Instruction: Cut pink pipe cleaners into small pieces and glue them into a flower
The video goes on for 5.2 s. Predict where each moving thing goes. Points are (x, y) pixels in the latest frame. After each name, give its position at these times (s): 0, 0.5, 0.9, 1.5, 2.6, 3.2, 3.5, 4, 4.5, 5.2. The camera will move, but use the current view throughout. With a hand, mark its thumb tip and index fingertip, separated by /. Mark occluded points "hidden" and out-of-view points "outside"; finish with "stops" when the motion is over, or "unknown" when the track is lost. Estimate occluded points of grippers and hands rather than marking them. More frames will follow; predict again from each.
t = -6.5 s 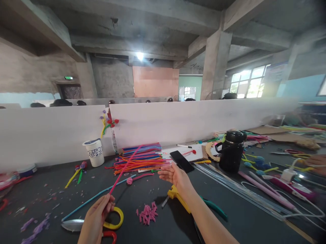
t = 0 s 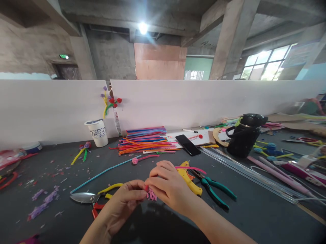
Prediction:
long hot-pink pipe cleaner: (178, 167) (183, 174) (182, 166) (180, 165) (182, 178) (190, 192) (193, 196) (146, 181) (147, 180) (148, 184)
left hand: (147, 194)/(147, 190) (147, 190)/(144, 187) (148, 190)/(149, 189) (147, 187)/(147, 189) (148, 191)/(147, 187) (149, 191)/(147, 190) (148, 186)/(146, 185) (146, 183)/(143, 182) (147, 183)/(145, 184) (147, 181)/(147, 188)
right hand: (151, 184)/(146, 186) (154, 179)/(144, 181) (151, 180)/(146, 183) (152, 178)/(146, 177) (151, 180)/(146, 181) (153, 184)/(147, 187) (153, 182)/(148, 184) (150, 184)/(148, 186) (152, 181)/(148, 182) (153, 183)/(150, 185)

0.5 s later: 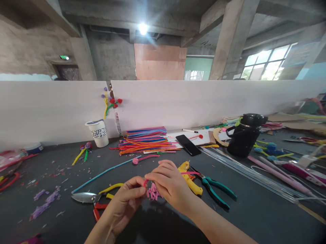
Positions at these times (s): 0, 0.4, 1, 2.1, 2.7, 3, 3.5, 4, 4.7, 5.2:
long hot-pink pipe cleaner: (183, 174) (183, 166) (180, 165) (183, 178) (191, 192) (194, 196) (147, 181) (148, 180) (149, 184) (152, 184)
left hand: (148, 190)/(145, 187) (149, 190)/(150, 189) (148, 187)/(148, 189) (149, 191)/(147, 187) (150, 190)/(148, 189) (149, 186)/(147, 185) (147, 183)/(143, 182) (148, 183)/(146, 184) (148, 181)/(148, 188) (153, 186)/(152, 191)
right hand: (154, 179)/(145, 181) (152, 180)/(147, 183) (152, 178)/(147, 177) (152, 180)/(147, 181) (154, 184)/(148, 187) (154, 182)/(149, 184) (151, 184)/(149, 186) (153, 181)/(149, 182) (154, 183)/(151, 185) (155, 184)/(152, 185)

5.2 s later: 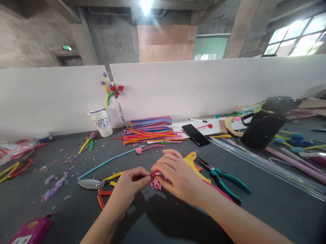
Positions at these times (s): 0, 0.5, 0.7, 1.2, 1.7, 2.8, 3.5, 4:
long hot-pink pipe cleaner: (154, 175) (152, 173) (152, 173) (153, 174) (150, 170) (148, 170) (148, 216) (102, 177)
left hand: (155, 177)/(153, 181) (154, 174)/(152, 178) (150, 173)/(150, 175) (152, 173)/(150, 179) (149, 170)/(149, 175) (147, 170)/(146, 176) (152, 185)/(152, 189) (153, 181)/(154, 189)
right hand: (157, 175)/(154, 176) (159, 170)/(155, 173) (159, 169)/(155, 172) (159, 170)/(155, 173) (156, 174)/(152, 170) (156, 174)/(150, 174) (154, 188)/(154, 193) (153, 180)/(156, 183)

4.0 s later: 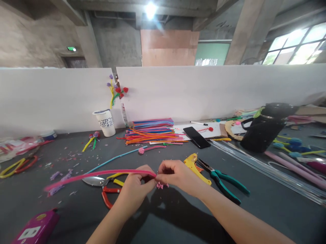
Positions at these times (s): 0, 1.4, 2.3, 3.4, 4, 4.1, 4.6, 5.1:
long hot-pink pipe cleaner: (110, 172) (135, 147) (152, 158) (152, 160) (152, 162) (153, 162) (161, 172) (156, 164)
left hand: (157, 178)/(158, 185) (156, 179)/(159, 183) (161, 182)/(160, 186) (150, 161)/(149, 163) (150, 163)/(152, 165) (150, 164)/(153, 167) (159, 174)/(159, 179) (154, 165)/(153, 170)
right hand: (157, 177)/(160, 180) (162, 176)/(165, 180) (165, 178)/(157, 178) (162, 165)/(154, 163) (160, 171)/(157, 174) (160, 171)/(158, 175) (161, 167)/(163, 173) (160, 167)/(157, 173)

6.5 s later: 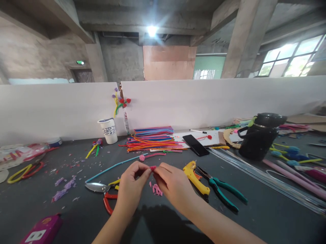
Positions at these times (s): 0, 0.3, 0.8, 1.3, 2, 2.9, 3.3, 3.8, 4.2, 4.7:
long hot-pink pipe cleaner: (153, 168) (153, 172) (157, 174) (153, 171) (158, 174) (154, 172) (154, 171) (161, 165) (158, 170) (154, 183)
left hand: (151, 169)/(151, 173) (150, 173)/(153, 178) (155, 173)/(153, 178) (149, 172)/(153, 177) (157, 174)/(156, 173) (154, 170)/(154, 171) (153, 168)/(152, 170) (148, 166)/(146, 166) (149, 166)/(146, 164) (150, 168)/(148, 165)
right hand: (157, 175)/(154, 179) (160, 177)/(155, 182) (159, 170)/(159, 176) (157, 179)/(153, 182) (159, 168)/(158, 174) (159, 172)/(155, 172) (159, 171)/(155, 172) (171, 155)/(167, 155) (168, 175)/(162, 173) (165, 186)/(155, 182)

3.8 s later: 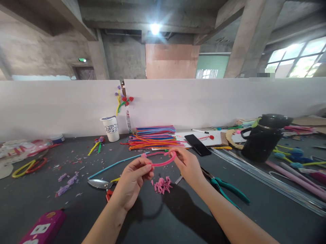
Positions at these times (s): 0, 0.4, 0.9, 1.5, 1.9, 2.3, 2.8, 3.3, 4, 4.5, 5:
long hot-pink pipe cleaner: (164, 163) (161, 168) (158, 181) (153, 183) (150, 179) (151, 177) (160, 159) (157, 170) (157, 166) (157, 168) (165, 156)
left hand: (151, 164)/(150, 164) (152, 164)/(150, 162) (153, 166)/(152, 164) (154, 167)/(153, 164) (158, 172)/(159, 168) (163, 173)/(161, 168) (151, 165)/(149, 162) (161, 172)/(160, 169) (157, 171)/(155, 171) (152, 173)/(157, 177) (147, 163)/(149, 165)
right hand: (174, 154)/(170, 154) (173, 173)/(166, 171) (169, 185)/(160, 180) (166, 186)/(156, 183) (161, 177)/(154, 175) (160, 171)/(155, 170) (168, 157)/(168, 157) (159, 171)/(152, 165) (163, 173)/(159, 174) (165, 172)/(161, 175) (175, 160)/(170, 163)

